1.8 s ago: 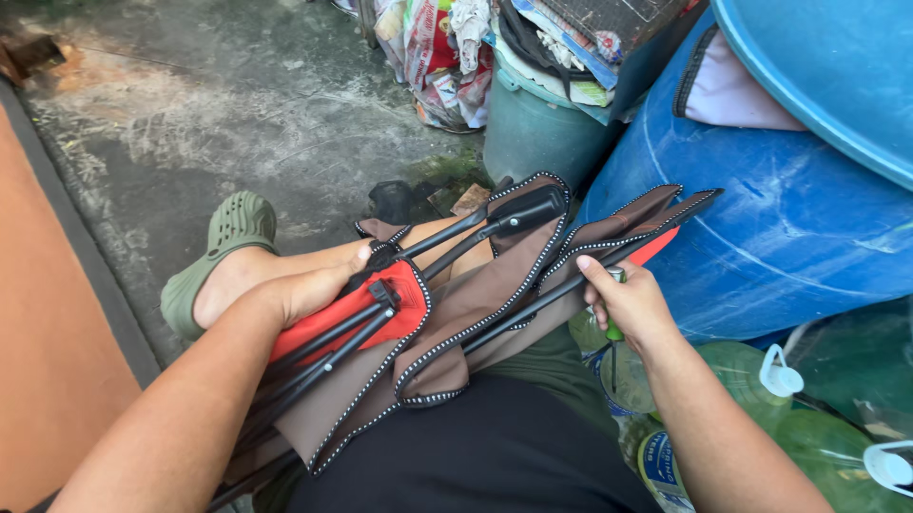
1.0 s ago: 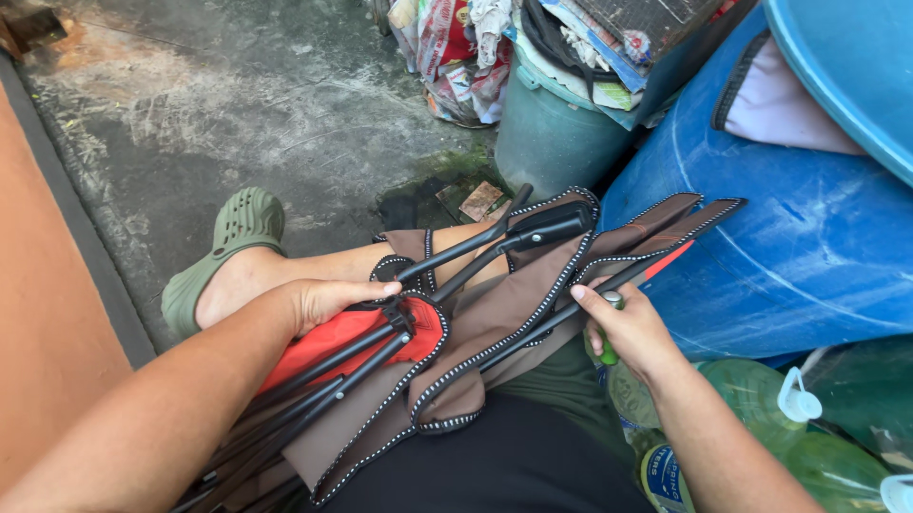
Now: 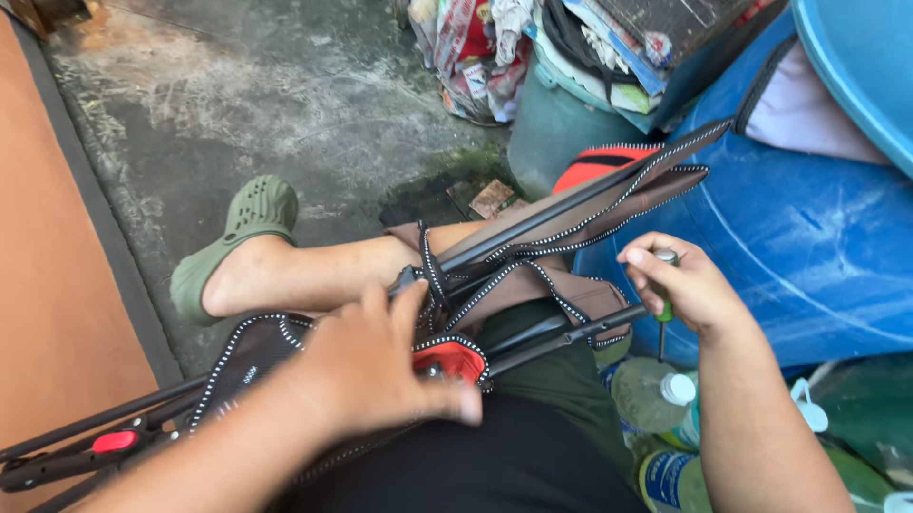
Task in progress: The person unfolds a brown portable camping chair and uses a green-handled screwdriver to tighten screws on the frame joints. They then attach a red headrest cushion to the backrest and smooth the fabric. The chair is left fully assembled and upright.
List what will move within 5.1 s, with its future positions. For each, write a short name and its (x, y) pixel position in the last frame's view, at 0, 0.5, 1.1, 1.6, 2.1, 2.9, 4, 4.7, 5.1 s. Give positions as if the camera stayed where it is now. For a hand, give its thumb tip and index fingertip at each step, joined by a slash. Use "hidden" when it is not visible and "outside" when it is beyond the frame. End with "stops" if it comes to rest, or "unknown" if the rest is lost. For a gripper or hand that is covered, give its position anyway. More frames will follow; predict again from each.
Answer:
brown and red folding camping chair: (442, 321) (433, 319) (437, 323) (452, 324) (492, 329) (494, 310) (473, 316) (480, 301) (479, 310)
green-handled screwdriver: (663, 306) (664, 242) (602, 223) (638, 169) (829, 247) (708, 338) (856, 346) (745, 340) (720, 354)
left hand: (466, 411)/(406, 283) (415, 217)/(416, 231) (522, 332)/(544, 264) (587, 125)/(580, 145) (681, 215)/(709, 190) (696, 175)/(721, 163) (541, 193)/(525, 157) (688, 337)/(667, 298) (622, 348)/(626, 324)
right hand: (631, 256)/(624, 262) (616, 248)/(615, 242) (521, 179)/(528, 159) (589, 179)/(579, 123) (761, 257)/(799, 183) (725, 281)/(695, 260) (858, 256)/(875, 266) (765, 256)/(751, 270) (703, 285)/(705, 282)

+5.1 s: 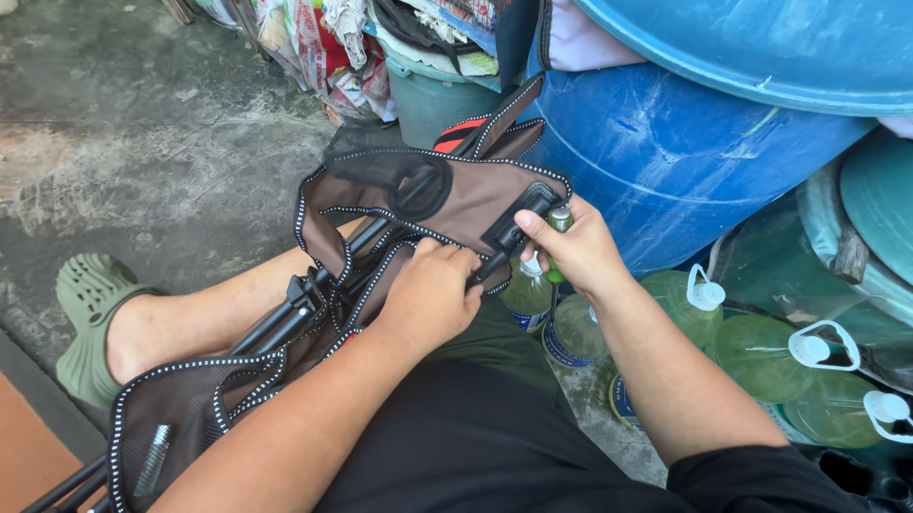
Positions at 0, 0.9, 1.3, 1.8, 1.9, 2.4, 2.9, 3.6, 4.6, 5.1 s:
brown and red folding camping chair: (335, 299) (311, 313) (308, 312) (315, 313) (318, 313) (306, 311) (281, 311) (276, 310) (305, 314) (304, 316)
green-handled screwdriver: (555, 268) (531, 316) (548, 313) (543, 318) (554, 318) (538, 310) (509, 324) (502, 292) (517, 318) (521, 318)
left hand: (476, 291)/(473, 269) (474, 307)/(461, 285) (478, 307)/(469, 273) (451, 311)/(456, 277) (462, 315)/(449, 274) (458, 277)/(452, 256) (436, 284)/(425, 286) (443, 270)/(428, 264) (439, 300)/(441, 272) (442, 299)/(443, 271)
right hand: (519, 214)/(528, 212) (503, 267)/(515, 268) (519, 264)/(530, 270) (507, 280)/(512, 286) (523, 269)/(525, 271) (505, 262)/(509, 265) (481, 284)/(478, 292) (471, 249)/(470, 253) (481, 282)/(484, 295) (480, 283)/(486, 291)

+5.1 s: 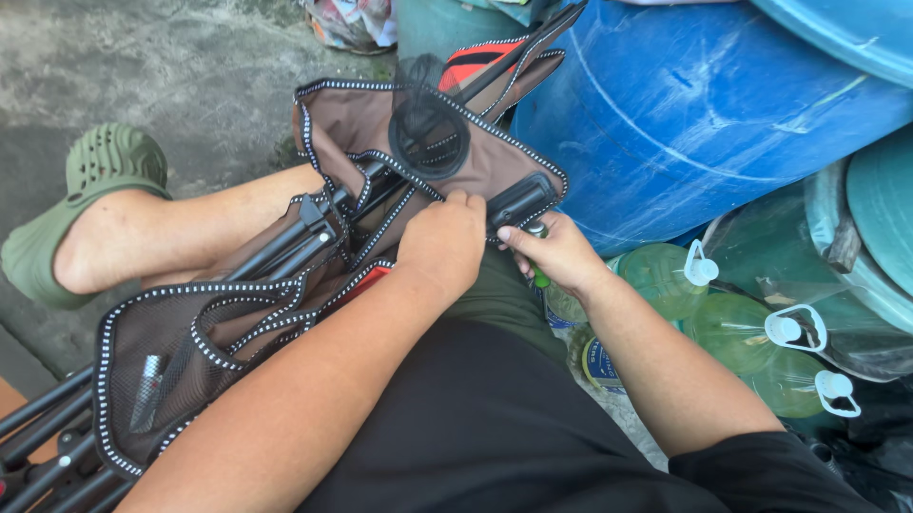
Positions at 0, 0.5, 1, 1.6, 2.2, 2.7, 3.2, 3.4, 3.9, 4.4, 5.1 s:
brown and red folding camping chair: (328, 242) (352, 234) (347, 226) stops
green-handled screwdriver: (541, 274) (787, 173) (880, 50) (798, 167) (644, 233) (667, 261) (606, 237) (571, 282) (573, 316) (564, 317) (577, 327)
small metal screw: hidden hidden hidden hidden (585, 210) (514, 200) (486, 175) (497, 188) (519, 215) (517, 215) (517, 229)
left hand: (463, 244)/(467, 215) (461, 240)/(470, 210) (726, 174)/(822, 52) (708, 140)/(724, 122) (583, 232)/(588, 193) (513, 201)/(520, 196) (473, 172)/(482, 162) (484, 180)/(495, 171) (509, 202)/(525, 202) (506, 206)/(521, 206) (511, 226)/(537, 228)
right hand: (503, 233)/(506, 242) (751, 147)/(757, 140) (853, 30)/(860, 47) (742, 140)/(746, 146) (590, 221)/(590, 221) (758, 268)/(713, 274) (708, 303)/(660, 260) (591, 317)/(597, 279) (579, 350)/(578, 303) (571, 353)/(569, 308) (584, 362)/(579, 318)

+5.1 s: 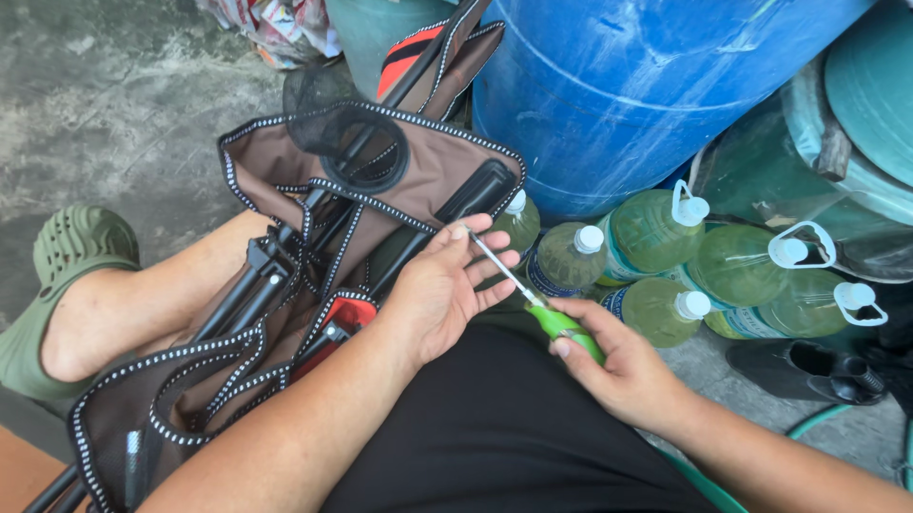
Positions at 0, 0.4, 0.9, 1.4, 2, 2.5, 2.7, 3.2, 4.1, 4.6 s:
brown and red folding camping chair: (292, 271) (292, 271) (292, 271) (292, 271) (298, 274) (231, 250) (227, 245) (240, 251) stops
green-handled screwdriver: (548, 316) (552, 319) (551, 306) (548, 298) (534, 272) (462, 207) (441, 198) (441, 187) (438, 190) (424, 202)
small metal screw: (468, 232) (478, 237) (483, 222) (481, 221) (469, 226) (389, 152) (372, 153) (393, 151) (381, 158) (366, 164)
left hand: (460, 231)/(488, 227) (475, 237)/(502, 240) (475, 228)/(505, 230) (475, 227)/(502, 236) (439, 258)/(401, 225) (362, 196)/(343, 178) (352, 193)/(325, 174) (370, 206)/(353, 192) (370, 191)/(348, 184) (365, 195)/(351, 187)
right hand: (560, 349)/(549, 307) (566, 350)/(557, 314) (559, 337)/(555, 296) (564, 333)/(559, 287) (548, 306)/(549, 267) (478, 236)/(477, 195) (446, 221)/(445, 185) (451, 214)/(454, 194) (446, 190)/(452, 205) (435, 229)/(444, 205)

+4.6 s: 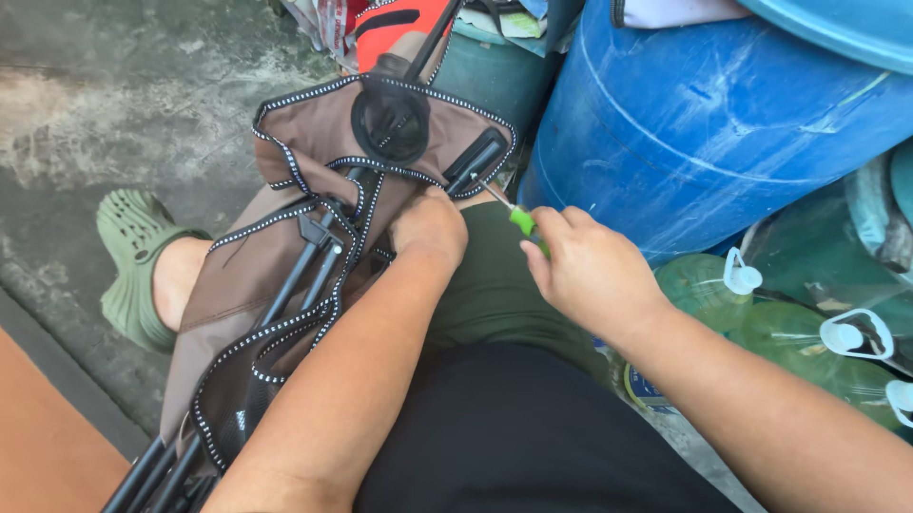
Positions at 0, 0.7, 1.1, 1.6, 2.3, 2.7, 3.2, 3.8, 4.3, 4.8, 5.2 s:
right hand: (529, 248)/(540, 227) (516, 239)/(536, 229) (522, 247)/(547, 229) (526, 222)/(550, 258) (519, 249)/(540, 233) (520, 254)/(537, 239) (517, 226)/(515, 246) (526, 210)/(510, 240) (506, 246)/(524, 228) (519, 249)/(540, 228) (518, 217)/(517, 243)

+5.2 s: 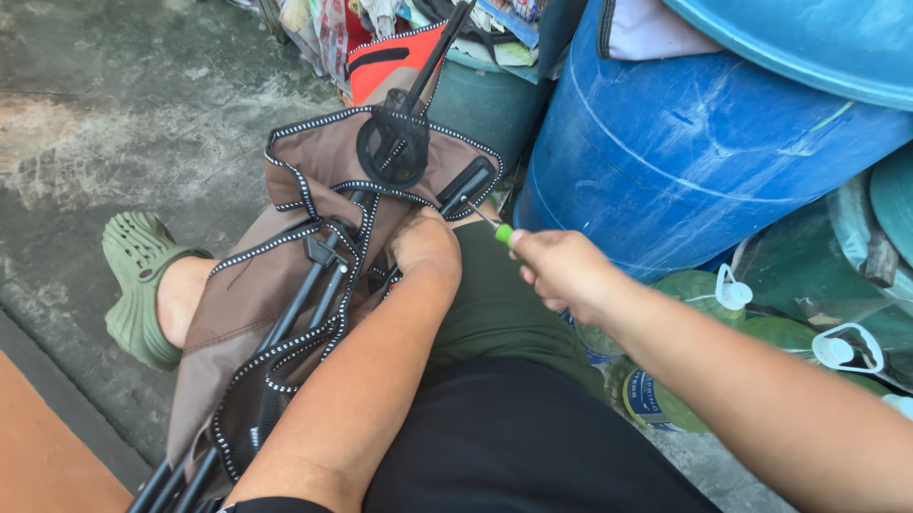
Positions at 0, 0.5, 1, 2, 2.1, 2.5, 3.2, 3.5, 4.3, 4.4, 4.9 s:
brown and red folding camping chair: (322, 251) (326, 247) (297, 243) outside outside (99, 133) (203, 212) (211, 206) (203, 201) (207, 204) (200, 197)
green-handled screwdriver: (508, 235) (501, 224) (477, 211) outside outside (168, 63) (275, 151) (283, 152) (301, 165) stops
small metal screw: (465, 200) (463, 192) (431, 173) outside outside outside (198, 106) (209, 105) (226, 111) stops
left hand: (435, 227)/(420, 223) (439, 225)/(425, 217) (414, 207)/(401, 202) outside outside (166, 61)/(156, 68) (265, 141)/(262, 152) (280, 150)/(268, 155) (261, 130)/(268, 143) stops
right hand: (512, 238)/(512, 261) (510, 249)/(520, 233) (476, 233)/(495, 205) outside outside (198, 105)/(183, 61) (287, 179)/(283, 148) (290, 175)/(295, 148) (322, 164)/(316, 192) (323, 151)/(306, 194) (317, 171)/(318, 187)

